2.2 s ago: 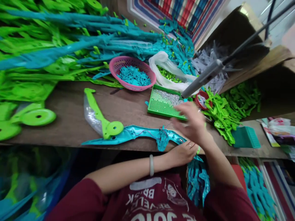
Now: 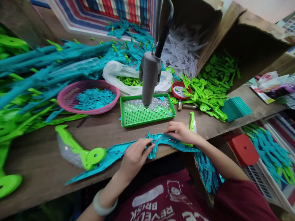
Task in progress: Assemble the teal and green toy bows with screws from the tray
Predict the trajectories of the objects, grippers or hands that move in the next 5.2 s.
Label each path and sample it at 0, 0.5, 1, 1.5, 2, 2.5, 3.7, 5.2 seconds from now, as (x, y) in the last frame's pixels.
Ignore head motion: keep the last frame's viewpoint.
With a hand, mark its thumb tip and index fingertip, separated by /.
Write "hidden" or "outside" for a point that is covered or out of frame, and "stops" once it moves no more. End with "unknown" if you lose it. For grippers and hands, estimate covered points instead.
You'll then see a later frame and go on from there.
teal bow half with green limbs: (152, 142) (153, 144) (150, 141) (147, 142) (146, 143) (147, 143) (149, 144) (153, 142)
left hand: (152, 145)/(154, 141) (157, 135)/(157, 128) (153, 146)/(158, 141) (153, 147)/(155, 142) (153, 154)/(155, 148) (153, 154)/(158, 148) (157, 156)/(157, 152) (161, 152)/(164, 144)
right hand: (167, 134)/(164, 136) (161, 137)/(156, 137) (159, 136)/(159, 137) (155, 137)/(158, 139) (156, 140)/(156, 142) (156, 139)/(157, 141) (158, 144)/(158, 146) (164, 137)/(163, 139)

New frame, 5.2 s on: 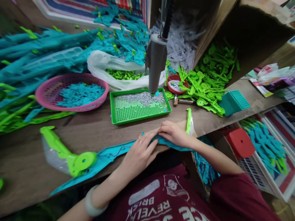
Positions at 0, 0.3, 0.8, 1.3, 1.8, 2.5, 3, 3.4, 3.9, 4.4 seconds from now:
left hand: (156, 149)/(159, 142) (156, 148)/(158, 143) (157, 137)/(159, 137) (155, 141)/(156, 142) (154, 139)/(156, 141) (156, 140)/(157, 143) (155, 140)/(155, 146) stops
right hand: (159, 134)/(158, 136) (161, 134)/(159, 137) (160, 135)/(159, 138) (161, 137)/(159, 141) (161, 137)/(158, 142) (161, 139)/(159, 145) (162, 140)/(157, 144) (164, 140)/(156, 143) (163, 141)/(157, 144) (163, 142)/(157, 145)

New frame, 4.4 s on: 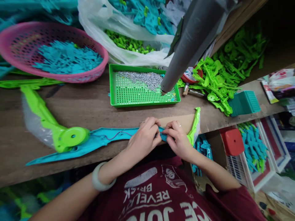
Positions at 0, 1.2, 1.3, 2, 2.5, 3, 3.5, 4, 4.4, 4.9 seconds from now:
right hand: (167, 134)/(160, 137) (168, 135)/(162, 136) (166, 137)/(165, 136) (165, 137)/(161, 139) (167, 138)/(166, 138) (166, 137)/(162, 138) (164, 131)/(163, 135) (167, 139)/(161, 134) stops

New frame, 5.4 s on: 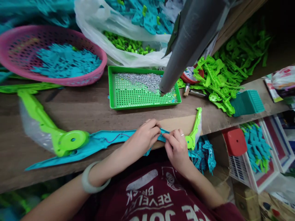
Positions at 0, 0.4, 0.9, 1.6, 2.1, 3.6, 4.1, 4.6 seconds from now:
left hand: (159, 133)/(160, 138) (160, 133)/(159, 138) (160, 134)/(159, 136) (161, 143)/(162, 136) (161, 142)/(160, 139) unknown
right hand: (167, 138)/(161, 136) (166, 143)/(161, 137) (171, 147)/(167, 141) (171, 139)/(171, 135) (171, 142)/(172, 140) outside unknown

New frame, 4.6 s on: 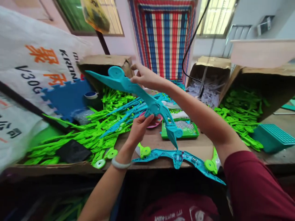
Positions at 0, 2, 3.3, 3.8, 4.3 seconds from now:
teal bow cover half: (154, 107) (129, 117) (146, 122) (147, 122) (139, 122)
small green peg: hidden (144, 124) (165, 152) (164, 152) (157, 152)
left hand: (155, 114)/(158, 119) (127, 118)/(132, 122) (143, 115)/(142, 114) (143, 115)/(143, 116) (134, 115)/(135, 113)
right hand: (130, 79)/(129, 74) (145, 124)/(146, 121) (172, 156)/(163, 160) (169, 153)/(163, 155) (170, 151)/(162, 149)

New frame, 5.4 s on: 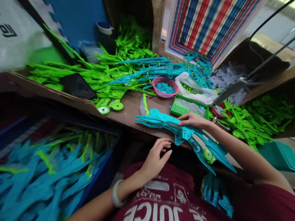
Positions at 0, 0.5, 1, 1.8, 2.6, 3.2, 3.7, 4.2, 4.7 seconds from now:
grey electric screwdriver: (230, 91) (230, 91) (230, 91) (230, 91) (230, 91) (218, 84) (198, 88) (206, 83) hidden
left hand: (170, 150)/(171, 148) (161, 146)/(164, 144) unknown
right hand: (177, 125)/(174, 123) (174, 126)/(171, 124) (175, 133)/(175, 125) (218, 164)/(223, 163) (228, 143)/(225, 144) (201, 93)/(200, 86) (188, 92)/(187, 90) (195, 89)/(195, 89) unknown

